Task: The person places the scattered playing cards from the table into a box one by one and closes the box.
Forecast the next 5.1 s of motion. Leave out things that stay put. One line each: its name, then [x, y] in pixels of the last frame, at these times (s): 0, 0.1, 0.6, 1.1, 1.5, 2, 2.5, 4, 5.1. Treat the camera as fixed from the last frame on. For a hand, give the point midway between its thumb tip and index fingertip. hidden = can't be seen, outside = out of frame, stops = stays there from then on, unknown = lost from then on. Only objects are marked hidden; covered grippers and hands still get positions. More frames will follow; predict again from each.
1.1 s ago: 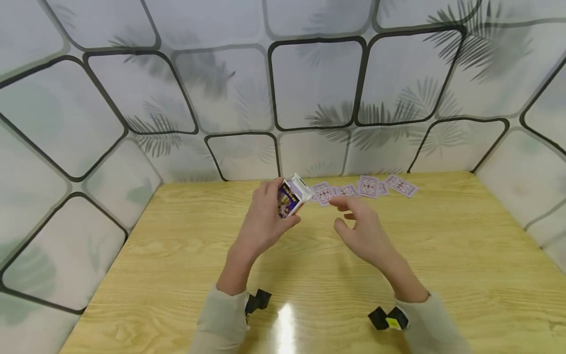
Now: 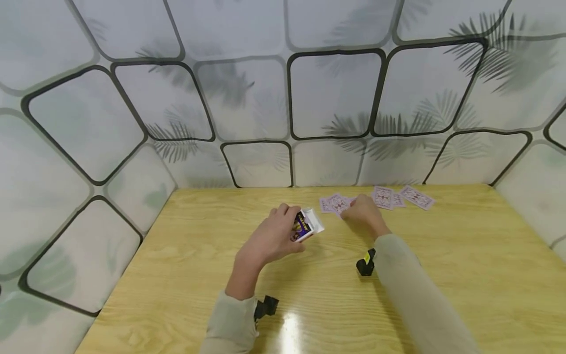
purple patterned playing card: [340, 205] [342, 206] [347, 208] [344, 209] [347, 209] [343, 209] [338, 215] [330, 218] [320, 218]
left hand: [304, 227] [304, 228] [300, 227] [302, 229] [305, 227] [310, 229] [312, 229] [316, 228] [315, 225]
right hand: [352, 215] [353, 216] [355, 211] [356, 204] [358, 202] [355, 198] [347, 204] [338, 210] [319, 221]

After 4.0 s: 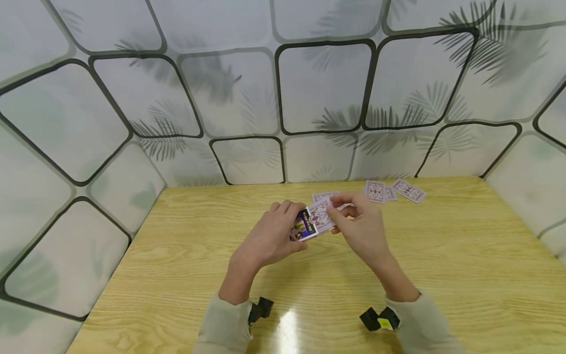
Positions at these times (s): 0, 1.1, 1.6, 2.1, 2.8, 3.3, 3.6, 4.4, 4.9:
purple patterned playing card: [325, 198] [325, 198] [325, 198] [325, 198] [322, 201] [321, 220] [321, 230] [333, 240] [338, 228]
left hand: [307, 226] [306, 222] [301, 219] [298, 219] [296, 219] [295, 220] [295, 221] [298, 224] [299, 226]
right hand: [328, 207] [310, 219] [307, 219] [332, 196] [332, 210] [338, 229] [338, 232] [343, 237] [343, 225]

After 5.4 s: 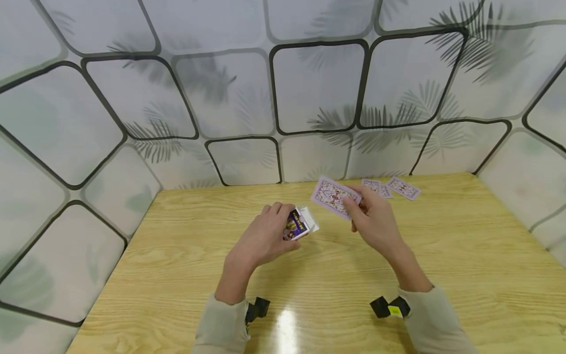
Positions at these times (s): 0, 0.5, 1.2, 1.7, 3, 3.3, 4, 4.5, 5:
purple patterned playing card: [336, 198] [326, 211] [322, 225] [323, 227] [314, 219] [312, 220] hidden hidden hidden
left hand: [298, 226] [299, 230] [299, 231] [301, 231] [309, 230] [308, 230] [302, 227] [302, 227] [297, 226]
right hand: [342, 195] [333, 206] [326, 219] [328, 223] [315, 218] [313, 221] [308, 221] [340, 206] [340, 207]

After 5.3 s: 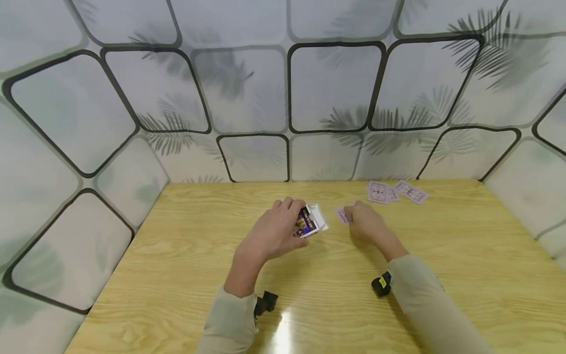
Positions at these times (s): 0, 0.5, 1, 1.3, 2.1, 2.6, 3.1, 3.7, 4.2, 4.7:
purple playing card box: [307, 221] [305, 221] [305, 222] [305, 223] [306, 225] [308, 227] [308, 228] [309, 231] stops
purple patterned playing card: [348, 215] [355, 222] [358, 234] [362, 239] [363, 227] [356, 210] [345, 210] [340, 222] [337, 232] [339, 233]
left hand: [308, 224] [305, 223] [305, 225] [305, 227] [306, 227] [308, 229] [310, 230] [310, 234] stops
right hand: [350, 216] [354, 222] [358, 231] [362, 240] [364, 216] [358, 207] [348, 204] [341, 214] [336, 224] [336, 223]

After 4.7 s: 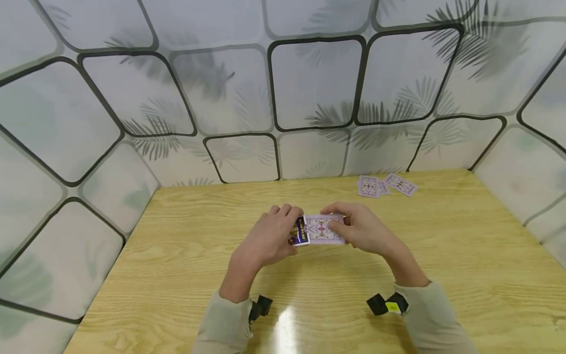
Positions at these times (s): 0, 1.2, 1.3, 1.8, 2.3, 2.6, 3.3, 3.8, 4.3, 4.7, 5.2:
purple patterned playing card: [325, 229] [323, 222] [322, 222] [319, 222] [315, 218] [312, 217] hidden hidden hidden hidden hidden
left hand: [301, 234] [302, 229] [303, 228] [306, 228] [308, 227] [306, 225] [304, 224] [301, 223] [297, 222] stops
right hand: [324, 220] [326, 210] [325, 211] [319, 212] [315, 214] [312, 217] [311, 222] [313, 222] [363, 195] [395, 186] [403, 202]

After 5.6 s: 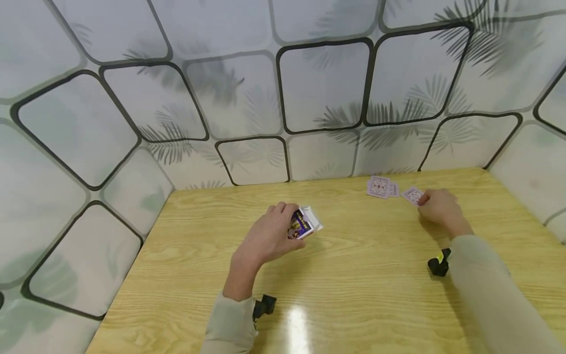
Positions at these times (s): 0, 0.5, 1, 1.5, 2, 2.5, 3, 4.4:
purple playing card box: [302, 223] [302, 225] [305, 226] [308, 228] [307, 226] [309, 227] stops
purple patterned playing card: [417, 198] [419, 212] [395, 233] [363, 239] [354, 224] [349, 203] [348, 211] [348, 224]
left hand: [302, 224] [304, 226] [306, 228] [309, 230] [308, 229] [310, 229] [314, 230] [317, 230]
right hand: [420, 205] [424, 219] [403, 238] [371, 242] [358, 225] [358, 214] [357, 212] [352, 221]

